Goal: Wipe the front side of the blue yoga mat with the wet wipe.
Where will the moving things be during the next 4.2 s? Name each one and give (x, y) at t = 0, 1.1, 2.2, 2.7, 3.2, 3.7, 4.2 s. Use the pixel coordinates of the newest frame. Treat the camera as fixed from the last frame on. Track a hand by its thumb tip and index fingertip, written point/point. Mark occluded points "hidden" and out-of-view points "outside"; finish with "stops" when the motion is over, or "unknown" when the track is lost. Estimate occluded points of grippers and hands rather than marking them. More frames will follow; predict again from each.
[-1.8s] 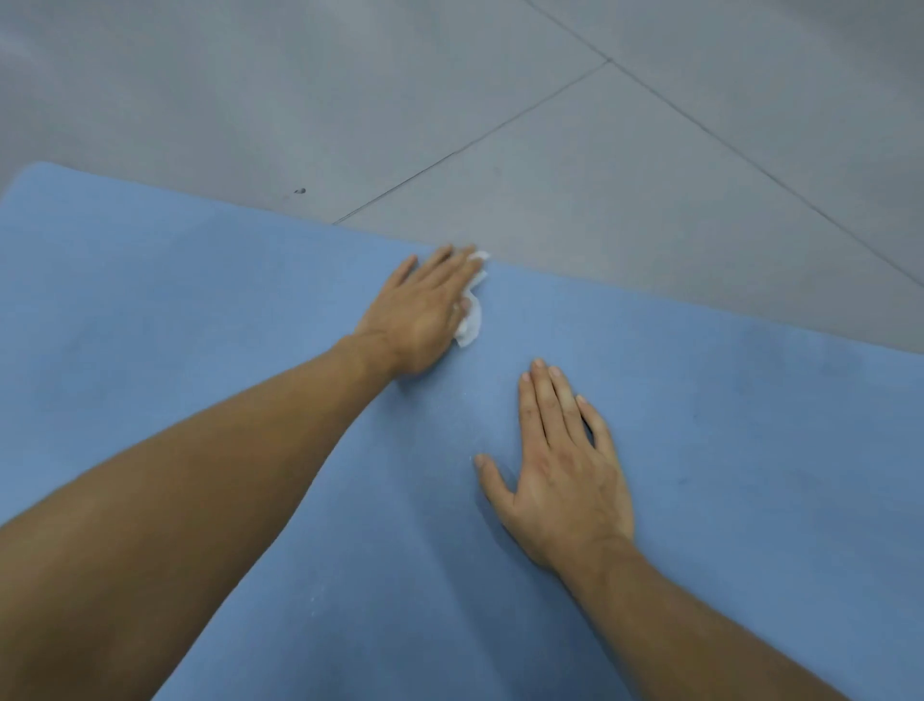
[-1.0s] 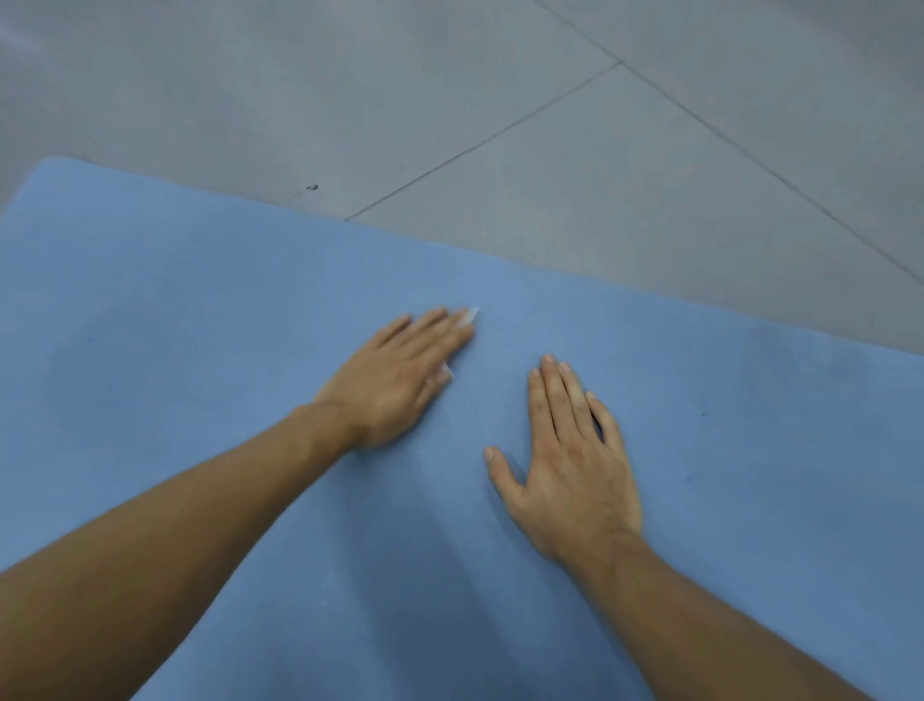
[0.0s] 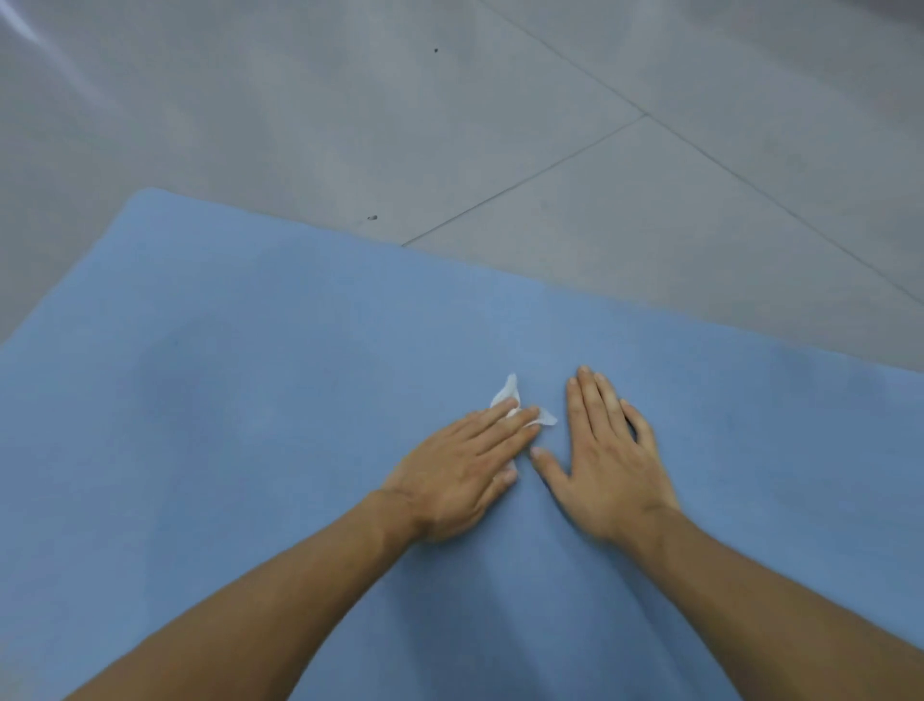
white wet wipe: (515, 403) (525, 494) (477, 540) (299, 571) (405, 606) (390, 662) (429, 637)
left hand: (511, 465)/(530, 417) (524, 576)/(529, 510) (494, 649)/(501, 577) (340, 654)/(338, 590) outside/(438, 642) outside (462, 700)/(440, 603)
right hand: (541, 442)/(578, 376) (558, 540)/(570, 466) (561, 622)/(573, 534) (525, 645)/(535, 554) (529, 665)/(529, 575) (485, 690)/(478, 597) outside/(584, 630)

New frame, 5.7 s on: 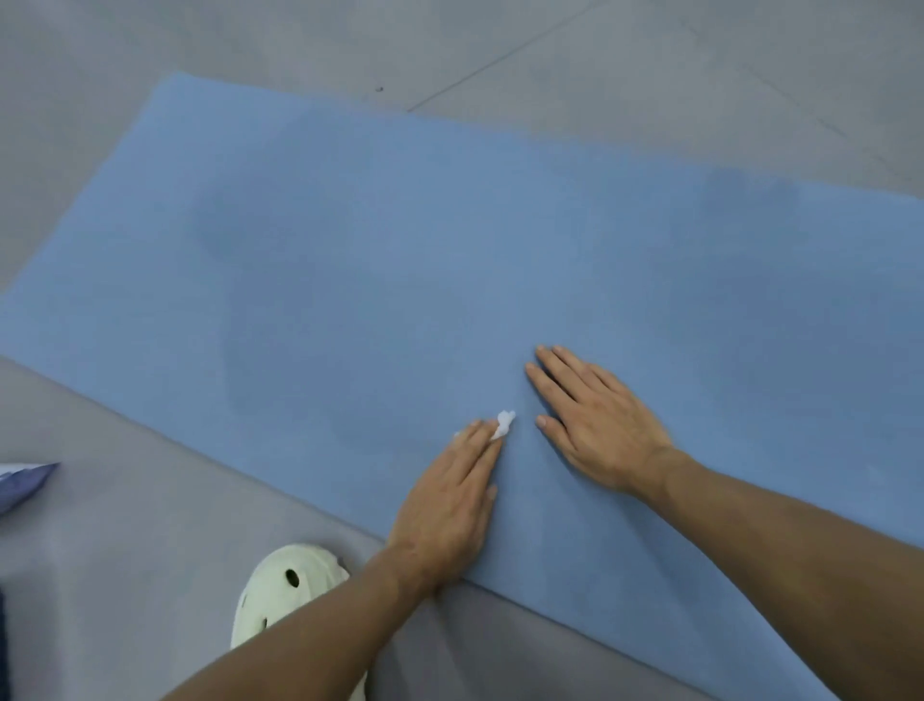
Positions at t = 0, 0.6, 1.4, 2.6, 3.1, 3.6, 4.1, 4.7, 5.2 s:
white wet wipe: (501, 426) (435, 434) (487, 466) (368, 424) (567, 536) (282, 401) (483, 479) (372, 317) (495, 396)
left hand: (490, 482)/(495, 434) (445, 485)/(423, 427) (474, 520)/(480, 463) (417, 481)/(375, 437) (553, 623)/(547, 540) (303, 432)/(267, 408) (539, 561)/(521, 490) (395, 364)/(365, 331) (538, 456)/(525, 404)
right hand: (541, 411)/(535, 362) (525, 418)/(515, 371) (528, 471)/(509, 429) (523, 461)/(507, 411) (512, 455)/(498, 406) (512, 446)/(501, 397) (512, 445)/(501, 397) (536, 430)/(527, 379) (555, 422)/(550, 373)

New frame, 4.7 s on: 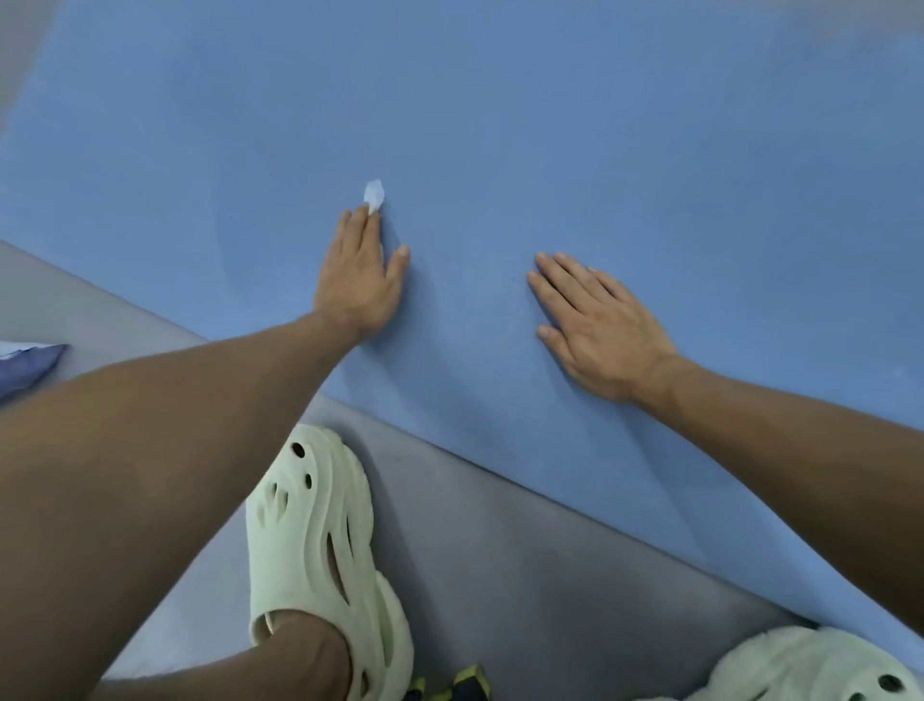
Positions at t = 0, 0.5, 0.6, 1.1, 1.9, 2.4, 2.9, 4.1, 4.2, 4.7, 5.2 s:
white wet wipe: (374, 197) (505, 285) (487, 242) (545, 227) (629, 201) (883, 340) (809, 262) (773, 57) (809, 34) (794, 19) outside
left hand: (399, 250)/(367, 213) (547, 348)/(536, 296) (507, 306)/(492, 251) (609, 278)/(581, 212) (624, 227)/(619, 174) (861, 417)/(884, 345) (779, 285)/(821, 236) (609, 130)/(602, 75) stops
right hand: (546, 322)/(540, 269) (567, 314)/(566, 263) (578, 311)/(579, 259) (713, 326)/(746, 278) (767, 376)/(822, 335) (838, 439)/(901, 411) (793, 338)/(858, 306) (721, 112)/(771, 66) (761, 72)/(816, 35) (718, 84)/(769, 40) (743, 26)/(812, 7)

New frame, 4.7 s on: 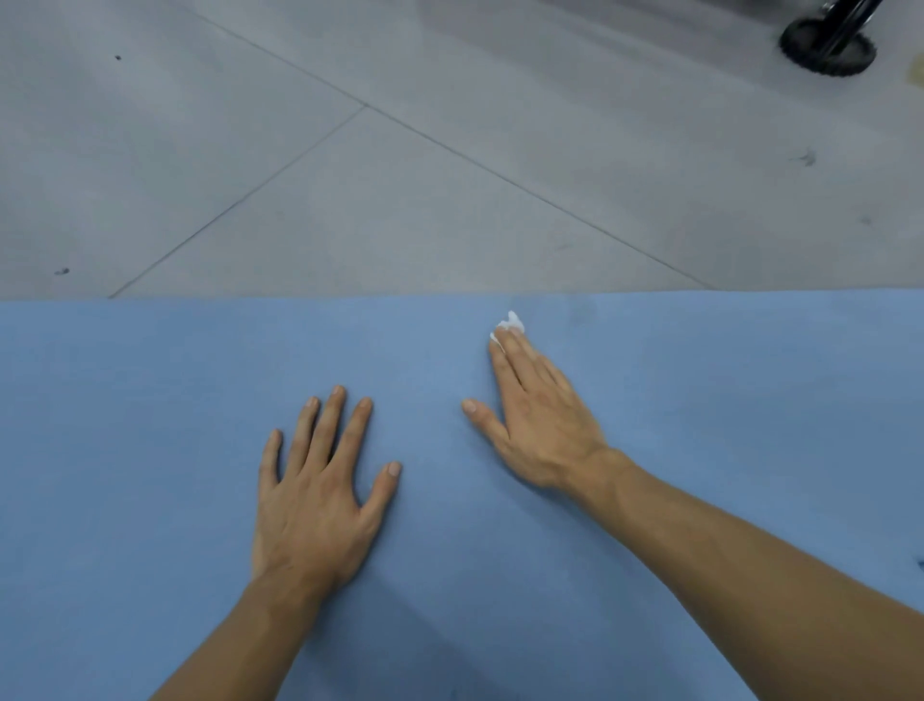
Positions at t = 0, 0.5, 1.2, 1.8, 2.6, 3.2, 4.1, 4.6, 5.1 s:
white wet wipe: (510, 325) (516, 292) (548, 313) (576, 330) (557, 330) hidden hidden hidden (517, 463)
right hand: (472, 398)/(499, 334) (472, 331)/(520, 292) (497, 326)/(542, 295) (546, 332)/(600, 308) (544, 344)/(584, 309) (458, 488)/(433, 454) (482, 511)/(447, 490) (519, 402)/(492, 367) (478, 531)/(493, 447)

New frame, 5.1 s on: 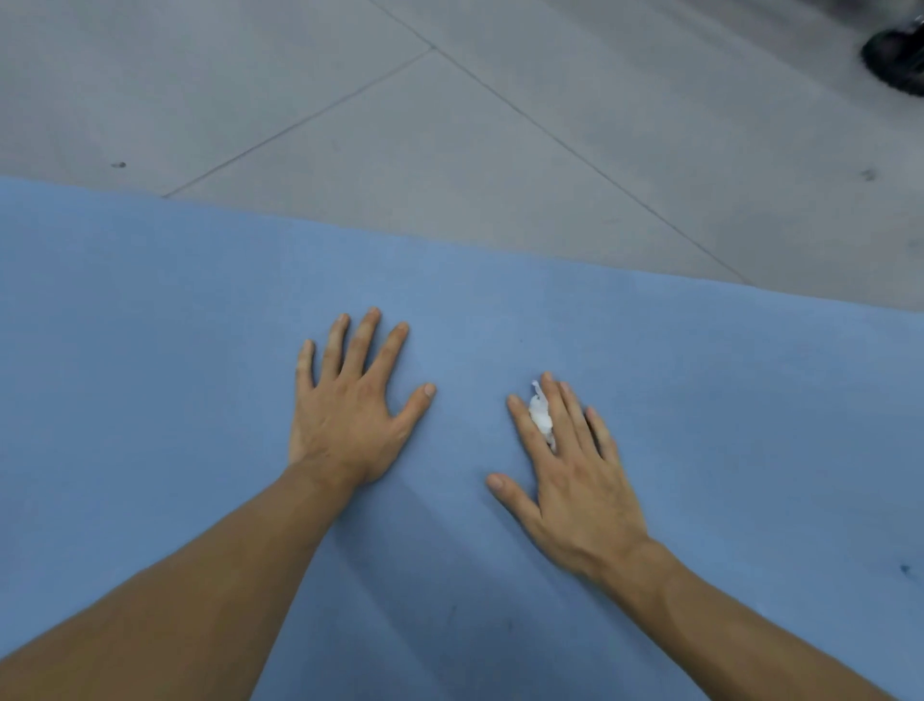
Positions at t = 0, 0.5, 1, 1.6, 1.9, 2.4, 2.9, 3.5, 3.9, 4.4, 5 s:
white wet wipe: (541, 415) (547, 309) (571, 355) (485, 378) (589, 406) (541, 308) (682, 412) (495, 634) (794, 557) (587, 611) (651, 646)
left hand: (422, 384)/(395, 323) (424, 383)/(395, 322) (422, 382)/(396, 322) (424, 384)/(395, 322) (422, 382)/(396, 321) (423, 384)/(396, 322) (424, 383)/(398, 324) (438, 429)/(424, 374) (459, 512)/(451, 443) (473, 559)/(474, 486) (508, 580)/(511, 503)
right hand: (497, 469)/(518, 398) (493, 345)/(536, 296) (529, 395)/(556, 341) (444, 433)/(473, 362) (547, 454)/(570, 386) (502, 343)/(535, 296) (645, 428)/(676, 384) outside/(484, 598) (739, 583)/(781, 526) (544, 685)/(575, 577) outside/(637, 611)

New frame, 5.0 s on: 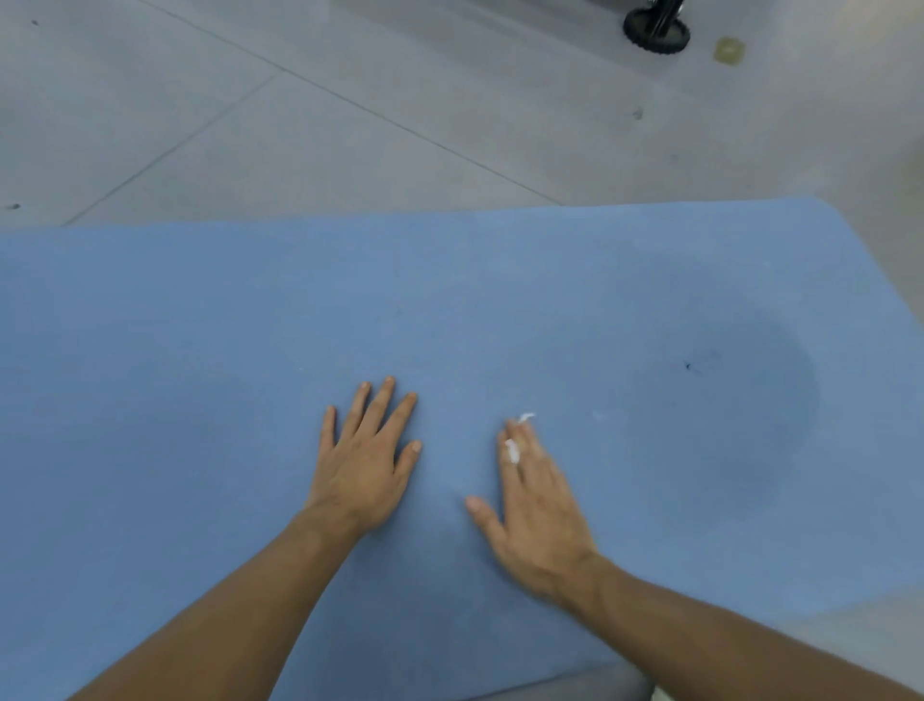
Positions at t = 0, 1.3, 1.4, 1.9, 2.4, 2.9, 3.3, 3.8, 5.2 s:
white wet wipe: (515, 445) (356, 383) (362, 384) (343, 390) (323, 404) (308, 366) (322, 399) (341, 401) (264, 373)
left hand: (412, 435)/(406, 386) (319, 364)/(334, 369) (338, 351)/(351, 370) (289, 364)/(299, 391) (319, 364)/(351, 388) (252, 410)/(252, 408) (254, 445)/(255, 398) (280, 403)/(293, 352) (222, 379)/(244, 366)
right hand: (475, 497)/(509, 434) (390, 396)/(389, 391) (379, 393)/(384, 389) (371, 371)/(361, 357) (336, 380)/(314, 366) (368, 355)/(351, 329) (392, 397)/(385, 368) (381, 435)/(372, 372) (340, 398)/(335, 350)

